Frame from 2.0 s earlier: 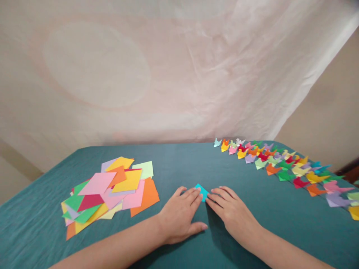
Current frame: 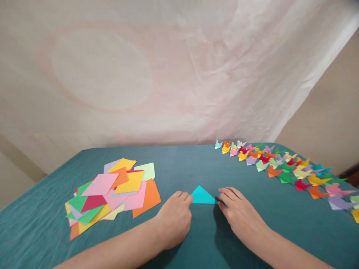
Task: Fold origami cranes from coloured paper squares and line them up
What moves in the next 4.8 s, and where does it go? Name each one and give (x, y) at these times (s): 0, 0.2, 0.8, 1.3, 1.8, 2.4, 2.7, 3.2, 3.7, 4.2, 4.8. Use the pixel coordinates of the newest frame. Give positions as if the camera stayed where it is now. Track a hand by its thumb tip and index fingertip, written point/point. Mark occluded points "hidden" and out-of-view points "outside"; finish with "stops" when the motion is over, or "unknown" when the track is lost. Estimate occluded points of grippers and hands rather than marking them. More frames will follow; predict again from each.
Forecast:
left hand: (193, 220)/(187, 216) (190, 218)/(186, 216) (196, 205)/(197, 187) (194, 199)/(197, 201) (192, 198)/(197, 201) (195, 203)/(196, 200) (195, 202)/(197, 202) (197, 198)/(195, 203) (198, 202)/(201, 187) (207, 225)/(206, 195) (206, 224)/(206, 196)
right hand: (221, 207)/(218, 207) (224, 205)/(219, 208) (212, 199)/(205, 186) (211, 202)/(202, 200) (210, 196)/(202, 197) (210, 198)/(203, 197) (211, 203)/(206, 203) (209, 198)/(213, 204) (206, 189)/(210, 195) (207, 189)/(210, 195) (208, 188)/(207, 191)

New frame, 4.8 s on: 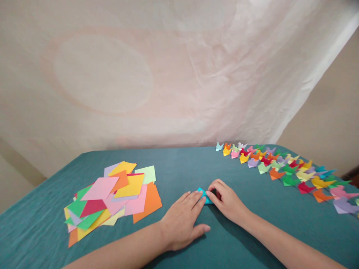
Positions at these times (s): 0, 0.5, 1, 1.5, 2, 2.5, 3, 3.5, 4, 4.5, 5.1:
left hand: (210, 230)/(209, 200) (210, 230)/(207, 200) (210, 229)/(207, 200) (206, 219)/(206, 197) (206, 219)/(206, 197) (206, 219)/(206, 197) (206, 219)/(206, 197) (207, 221)/(205, 198) (209, 223)/(205, 198) stops
right hand: (210, 192)/(209, 194) (209, 205)/(201, 197) (209, 203)/(200, 196) (209, 203)/(201, 197) (208, 203)/(200, 196) (208, 203)/(201, 197) (209, 204)/(202, 196) (210, 208)/(199, 201) (208, 210)/(200, 205) (213, 210)/(205, 206) (224, 204)/(222, 207)

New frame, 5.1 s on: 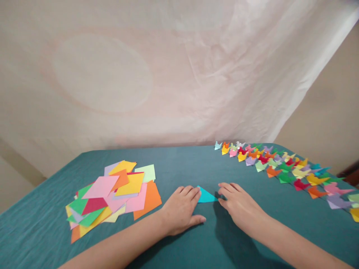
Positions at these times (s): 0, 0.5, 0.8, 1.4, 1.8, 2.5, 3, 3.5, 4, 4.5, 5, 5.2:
left hand: (208, 221)/(204, 194) (205, 219)/(204, 195) (204, 219)/(205, 204) (202, 214)/(197, 207) (191, 214)/(187, 208) (192, 209)/(187, 207) (196, 204)/(196, 190) (194, 200)/(197, 188) (195, 201)/(198, 204) (196, 207)/(199, 205) (195, 202)/(198, 203) (195, 202)/(199, 201)
right hand: (221, 200)/(220, 204) (212, 204)/(204, 199) (211, 204)/(204, 200) (210, 204)/(205, 201) (210, 204)/(205, 201) (220, 200)/(219, 206) (210, 201)/(205, 190) (211, 200)/(208, 201) (210, 201)/(203, 198) (212, 195)/(204, 191) (208, 218)/(204, 204) (210, 207)/(205, 204)

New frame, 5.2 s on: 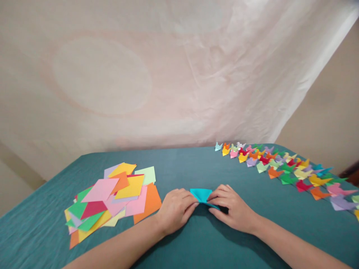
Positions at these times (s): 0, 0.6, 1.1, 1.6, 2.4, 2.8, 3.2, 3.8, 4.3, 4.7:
left hand: (197, 205)/(200, 204) (195, 197)/(196, 201) (207, 223)/(211, 201) (212, 238)/(212, 202) (212, 237)/(212, 202) (212, 235)/(211, 202) unknown
right hand: (212, 210)/(206, 207) (212, 197)/(215, 207) (210, 192)/(213, 200) (211, 193)/(211, 195) (211, 192)/(208, 193) (211, 187)/(209, 193) (212, 186)/(210, 192) (212, 193)/(210, 192) stops

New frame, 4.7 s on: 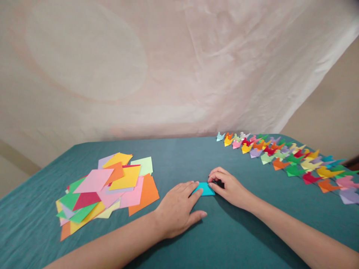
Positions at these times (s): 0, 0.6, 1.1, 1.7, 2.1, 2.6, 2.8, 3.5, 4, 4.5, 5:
left hand: (206, 215)/(205, 192) (207, 216)/(204, 190) (207, 222)/(203, 191) (207, 224)/(204, 191) (206, 224)/(208, 196) (207, 222)/(207, 197) (202, 217)/(201, 198) (194, 211)/(187, 202) (197, 201)/(192, 196) (196, 198)/(200, 187) (195, 195)/(202, 192)
right hand: (212, 184)/(209, 184) (211, 195)/(202, 195) (211, 201)/(200, 197) (220, 199)/(214, 200) (218, 200)/(210, 200) (213, 200)/(207, 197) (213, 200)/(208, 197) (214, 193)/(207, 196) (209, 196)/(203, 182) (210, 196)/(203, 185) (214, 194)/(203, 191)

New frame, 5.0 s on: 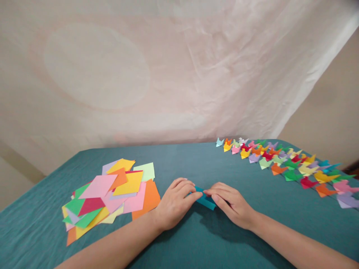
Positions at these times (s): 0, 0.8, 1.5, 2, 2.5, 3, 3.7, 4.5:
turquoise origami paper: (204, 199) (199, 193) (200, 191) stops
left hand: (196, 199)/(203, 197) (190, 195)/(194, 195) (194, 202)/(196, 199) (196, 199)/(196, 199) (196, 197)/(199, 184) unknown
right hand: (215, 198)/(204, 195) (217, 196)/(205, 188) (214, 198)/(206, 195) (210, 197)/(210, 201) (210, 188)/(213, 195) (210, 187)/(213, 193) (211, 188)/(209, 188) (211, 188)/(210, 189)

